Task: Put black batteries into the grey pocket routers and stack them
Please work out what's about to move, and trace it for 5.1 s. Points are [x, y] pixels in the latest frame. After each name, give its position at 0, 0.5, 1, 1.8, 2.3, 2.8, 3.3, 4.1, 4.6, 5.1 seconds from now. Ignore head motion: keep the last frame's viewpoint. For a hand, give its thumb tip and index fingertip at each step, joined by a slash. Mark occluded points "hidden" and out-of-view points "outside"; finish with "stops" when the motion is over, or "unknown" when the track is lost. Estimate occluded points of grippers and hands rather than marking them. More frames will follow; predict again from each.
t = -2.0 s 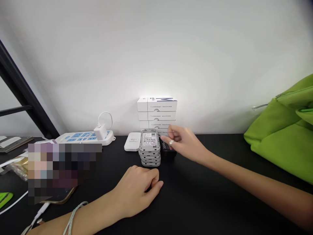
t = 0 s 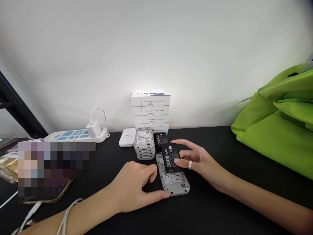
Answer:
grey pocket router: [173, 176] [174, 177] [185, 154] [177, 142] stops
grey pocket router: [144, 138] [144, 138] [144, 138] [144, 138] [159, 146] [170, 176] [170, 176] [170, 176] [170, 175] [183, 175]
black 3000mAh battery: [172, 158] [173, 171] [184, 150] [176, 139] stops
black 3000mAh battery: [160, 138] [160, 138] [160, 138] [160, 138] [160, 138] [160, 138] [161, 140] [168, 164] [170, 171] [181, 170]
left hand: [168, 195]/[149, 185] [168, 198]/[149, 186] [168, 198]/[150, 186] [164, 190]/[150, 186] [165, 190]/[149, 186] [171, 209]/[150, 186] [168, 203]/[149, 186] [168, 202]/[150, 186] [166, 201]/[150, 186] [170, 209]/[150, 187]
right hand: [174, 159]/[171, 143] [177, 194]/[166, 158] [190, 176]/[177, 139] [163, 131]/[171, 129] [164, 143]/[171, 140] [177, 171]/[182, 169] [163, 149]/[161, 134] [173, 179]/[166, 147] [175, 200]/[162, 159] [194, 202]/[171, 149]

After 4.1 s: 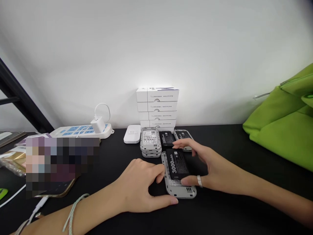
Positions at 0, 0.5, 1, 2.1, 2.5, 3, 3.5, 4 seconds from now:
grey pocket router: [179, 176] [180, 175] [194, 176] [204, 138] stops
grey pocket router: [151, 138] [151, 138] [151, 138] [151, 138] [151, 138] [177, 154] [177, 174] [177, 174]
black 3000mAh battery: [177, 164] [179, 171] [193, 171] [202, 137] stops
left hand: [177, 203]/[157, 185] [175, 202]/[157, 185] [180, 212]/[157, 186] [179, 208]/[156, 186] [179, 204]/[157, 186] [179, 204]/[154, 188] [178, 203]/[154, 186] [176, 203]/[154, 187]
right hand: [182, 179]/[173, 145] [185, 202]/[170, 157] [207, 206]/[180, 147] [204, 138]/[198, 129] [155, 136]/[164, 132] [181, 152]/[191, 149] [181, 158]/[192, 161] [167, 151]/[164, 131]

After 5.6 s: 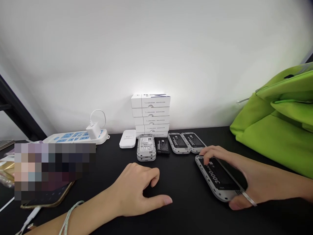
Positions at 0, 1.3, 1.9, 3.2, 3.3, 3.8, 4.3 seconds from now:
grey pocket router: [146, 146] [149, 150] [168, 182] [169, 181] [169, 181] [179, 185] [196, 176]
black 3000mAh battery: [162, 145] [162, 145] [162, 145] [168, 175] [168, 178] [178, 182] [195, 171]
left hand: [170, 200]/[150, 189] [169, 198]/[147, 191] [173, 212]/[144, 191] [172, 212]/[145, 191] [172, 210]/[146, 190] [173, 206]/[148, 190] [172, 205]/[148, 190]

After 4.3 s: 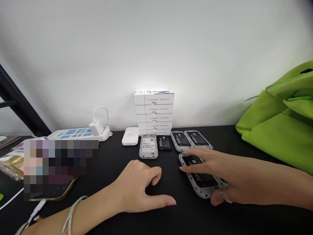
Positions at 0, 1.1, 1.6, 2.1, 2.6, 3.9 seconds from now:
grey pocket router: [148, 146] [164, 148] [169, 176] [169, 176] [169, 176] [199, 137]
black 3000mAh battery: [164, 142] [164, 142] [164, 142] [164, 142] [167, 165] [198, 135]
left hand: [175, 203]/[151, 187] [174, 194]/[148, 180] [177, 208]/[148, 181] [177, 208]/[149, 181] [177, 205]/[149, 181] [168, 181]/[149, 180]
right hand: [215, 202]/[182, 169] [164, 169]/[160, 131] [168, 154]/[162, 136] [164, 150]/[161, 129] [172, 181]/[165, 148] [201, 147]/[188, 127]

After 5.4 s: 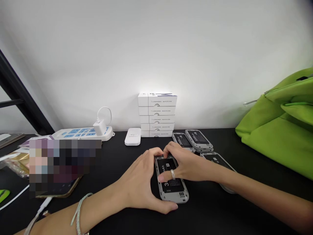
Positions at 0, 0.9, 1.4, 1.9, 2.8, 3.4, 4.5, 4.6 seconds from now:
grey pocket router: [182, 140] hidden hidden [184, 156] [165, 165] [152, 145] stops
grey pocket router: [171, 179] [153, 149] [151, 148] [150, 141] [150, 141] hidden hidden hidden
grey pocket router: [199, 139] [199, 139] [199, 139] [199, 139] [199, 139] [199, 139] [179, 186] [178, 187]
black 3000mAh battery: [182, 139] hidden hidden [184, 153] [165, 160] [168, 143] [166, 140] [166, 140]
black 3000mAh battery: [170, 175] [170, 151] [166, 144] [165, 142] hidden hidden hidden hidden
black 3000mAh battery: [198, 137] [198, 137] [198, 137] [198, 137] [198, 137] [198, 137] [177, 178] [178, 179]
left hand: [173, 208]/[164, 157] [154, 160]/[154, 146] [150, 157]/[149, 144] [168, 181]/[168, 159] [172, 187]/[153, 147] [153, 154]/[146, 141] [183, 224]/[170, 162] [179, 219]/[168, 160]
right hand: [162, 179]/[168, 162] [171, 162]/[163, 147] [167, 153]/[167, 145] [183, 178]/[177, 150] [168, 167]/[170, 148] [168, 151]/[164, 141] [170, 198]/[178, 175] [169, 192]/[178, 169]

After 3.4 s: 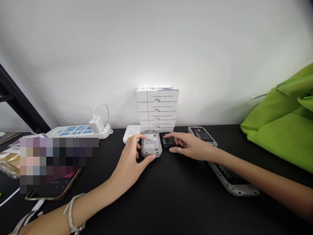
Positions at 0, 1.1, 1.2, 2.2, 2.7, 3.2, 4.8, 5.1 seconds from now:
grey pocket router: [204, 138] [204, 138] [204, 138] [204, 138] [200, 139] [190, 179] [151, 137] [152, 135]
grey pocket router: [233, 179] [233, 179] [233, 179] [233, 179] [233, 179] hidden [230, 176] [208, 181]
grey pocket router: [202, 136] [181, 191] [181, 193] [153, 140] [152, 138] [152, 138] hidden hidden
black 3000mAh battery: hidden [203, 137] [203, 137] [200, 137] [199, 137] [188, 175] [167, 137] [167, 137]
black 3000mAh battery: [231, 175] [231, 175] [231, 175] [231, 175] [231, 175] hidden [229, 173] [209, 177]
black 3000mAh battery: [202, 134] [180, 185] [181, 187] [169, 140] [167, 137] [167, 137] hidden hidden
left hand: [153, 153]/[145, 139] [185, 231]/[171, 162] [181, 225]/[169, 161] [153, 152]/[150, 129] [164, 175]/[174, 160] [188, 228]/[175, 161] [152, 154]/[157, 135] [184, 209]/[186, 176]
right hand: [169, 149]/[164, 139] [171, 203]/[180, 177] [170, 197]/[180, 170] [170, 147]/[170, 138] [197, 152]/[194, 133] [189, 207]/[176, 166] [236, 196]/[198, 146] [220, 221]/[191, 161]

